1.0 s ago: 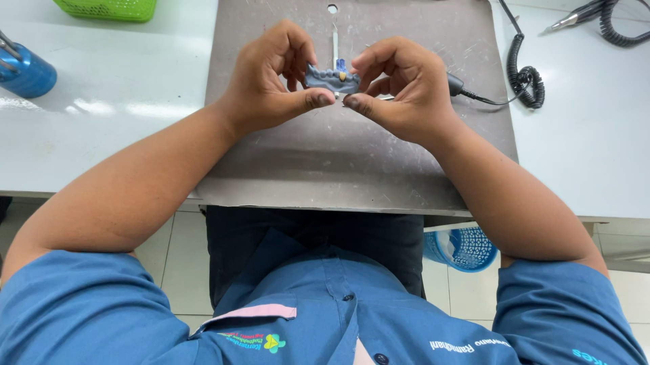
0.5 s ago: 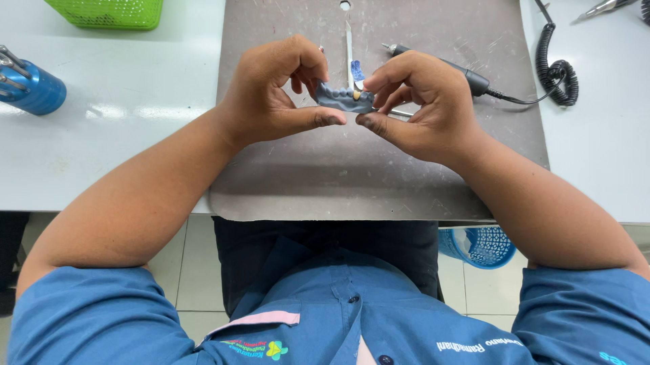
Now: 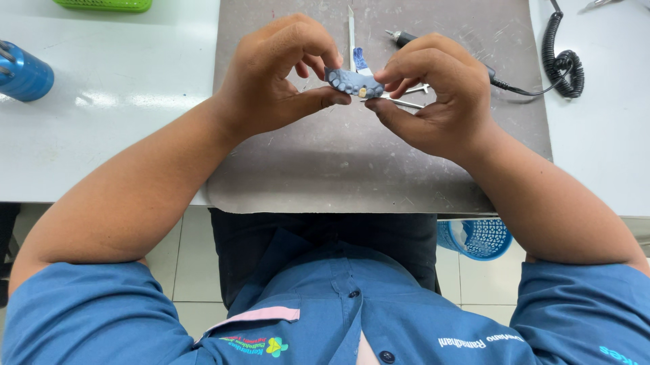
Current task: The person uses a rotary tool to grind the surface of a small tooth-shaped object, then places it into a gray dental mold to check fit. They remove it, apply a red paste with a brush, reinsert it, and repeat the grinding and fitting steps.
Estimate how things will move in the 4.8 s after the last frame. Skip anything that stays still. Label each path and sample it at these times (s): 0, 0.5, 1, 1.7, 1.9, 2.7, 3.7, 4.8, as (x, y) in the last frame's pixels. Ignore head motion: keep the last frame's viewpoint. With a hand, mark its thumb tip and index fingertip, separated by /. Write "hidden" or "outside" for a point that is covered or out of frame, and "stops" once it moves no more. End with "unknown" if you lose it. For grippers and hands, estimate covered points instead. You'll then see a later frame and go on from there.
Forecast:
gray dental mold with yellowish tooth: (354, 83) (361, 90) (364, 92) (363, 93) (360, 93) (360, 93) (362, 110) (365, 120)
left hand: (349, 105)/(327, 67) (351, 102)/(337, 67) (352, 100)/(362, 54) (353, 102)/(365, 53) (350, 101)/(362, 54) (351, 113)/(353, 57) (358, 137)/(339, 102) (360, 147)/(345, 112)
right hand: (368, 100)/(382, 73) (376, 114)/(397, 90) (363, 147)/(391, 110) (363, 138)/(386, 116) (356, 136)/(378, 115) (374, 128)/(387, 102) (361, 125)/(373, 89) (363, 134)/(378, 109)

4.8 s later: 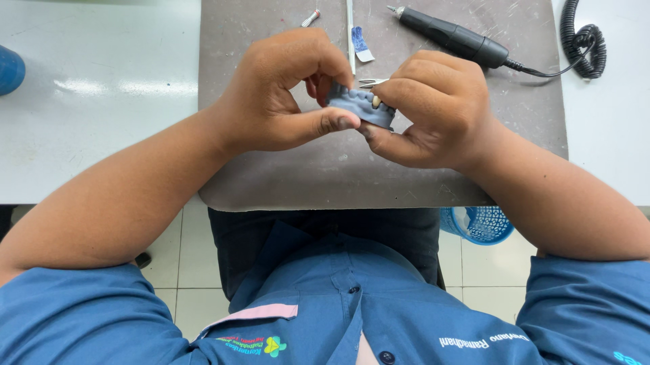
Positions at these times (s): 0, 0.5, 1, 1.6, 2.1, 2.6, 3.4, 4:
gray dental mold with yellowish tooth: (362, 105) (368, 105) (368, 105) (368, 107) (359, 97) (356, 93) (362, 64) (370, 79)
left hand: (355, 135)/(339, 97) (352, 116)/(371, 67) (352, 105)/(375, 68) (351, 110)/(368, 57) (347, 91)/(371, 67) (344, 85)/(368, 37) (342, 83)/(346, 56) (342, 99)/(351, 71)
right hand: (359, 121)/(376, 92) (351, 113)/(381, 95) (349, 117)/(380, 95) (351, 135)/(374, 114) (361, 114)/(362, 102) (380, 93)/(374, 86) (377, 85)/(394, 52) (376, 91)/(384, 58)

